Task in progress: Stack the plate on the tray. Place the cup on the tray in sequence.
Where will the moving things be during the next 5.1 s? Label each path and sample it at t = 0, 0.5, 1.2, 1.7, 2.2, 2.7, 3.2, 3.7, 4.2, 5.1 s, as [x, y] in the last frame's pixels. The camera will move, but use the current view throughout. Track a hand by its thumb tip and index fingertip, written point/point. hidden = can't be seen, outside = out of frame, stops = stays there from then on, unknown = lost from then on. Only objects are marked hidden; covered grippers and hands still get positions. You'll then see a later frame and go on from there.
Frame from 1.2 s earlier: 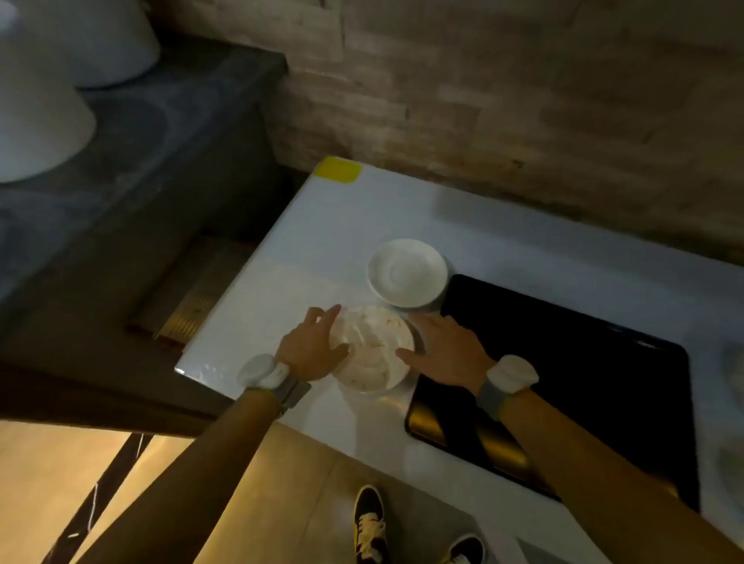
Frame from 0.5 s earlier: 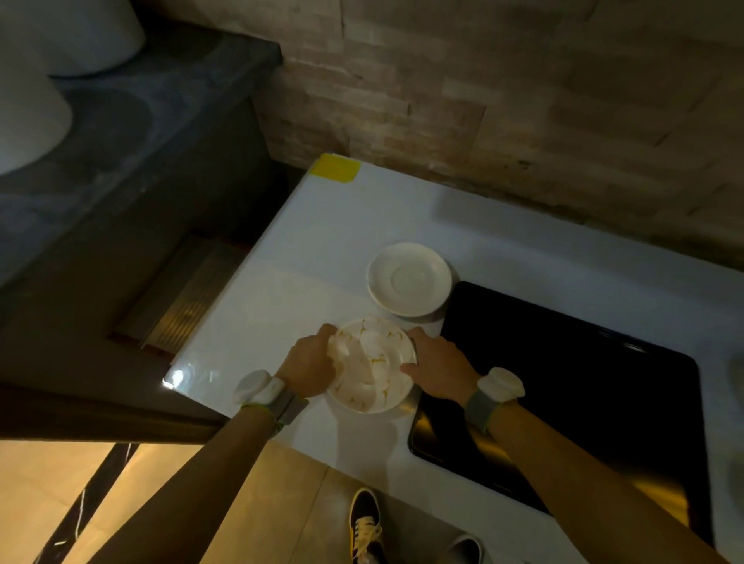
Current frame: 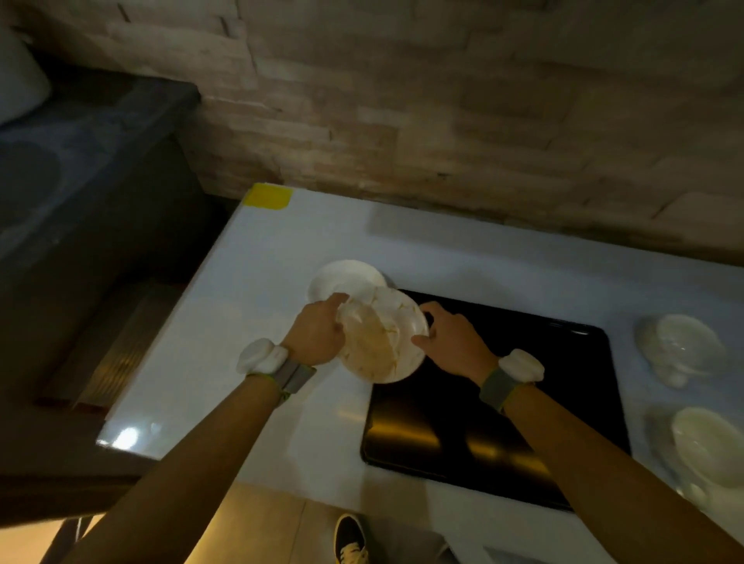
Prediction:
white plate with brown marks: [382, 335] [423, 329] [427, 342] [427, 342] [427, 342] [427, 342] hidden hidden hidden hidden
plain white saucer: [345, 285] [345, 285] [345, 285] [345, 285] [350, 290] [424, 295] [426, 330] stops
wide white cup: [709, 450] [709, 450] [709, 450] [709, 450] [709, 450] [709, 450] [709, 450] [709, 450] [709, 450] [606, 359]
left hand: [339, 322]/[348, 295] [390, 313]/[394, 298] [370, 293]/[362, 276] [318, 309]/[293, 281] [321, 313]/[311, 290] [381, 298]/[382, 278] [389, 320]/[397, 319] [447, 321]/[449, 328] [679, 430]/[662, 413] [588, 357]/[578, 330]
right hand: [411, 335]/[416, 309] [454, 330]/[455, 308] [451, 305]/[470, 291] [372, 283]/[386, 263] [390, 285]/[382, 273] [467, 303]/[462, 285] [463, 342]/[463, 326] [531, 350]/[526, 346] outside [635, 371]/[632, 358]

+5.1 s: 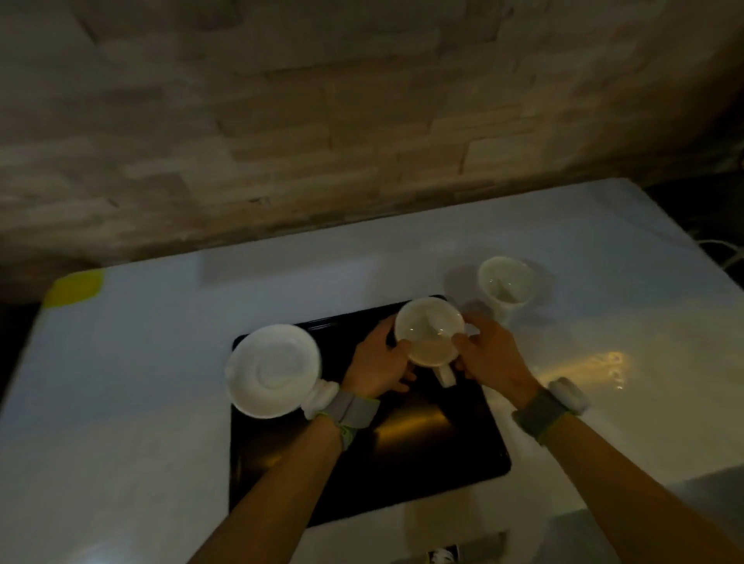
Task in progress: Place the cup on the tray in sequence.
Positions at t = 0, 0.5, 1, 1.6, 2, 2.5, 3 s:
wide white cup: [429, 333] [342, 331] stops
small white cup: [507, 283] [507, 283] [507, 283] [507, 283] [499, 285] [481, 282] [412, 316]
left hand: [410, 338]/[403, 313] [324, 338]/[315, 314] [328, 335]/[322, 313] [482, 285]/[464, 269] [504, 293]/[492, 272] [489, 299]/[479, 271] [403, 336]/[401, 311]
right hand: [455, 333]/[454, 319] [365, 331]/[363, 322] [369, 326]/[373, 320] [535, 284]/[536, 284] [520, 289]/[533, 276] [503, 294]/[516, 273] [429, 328]/[435, 302]

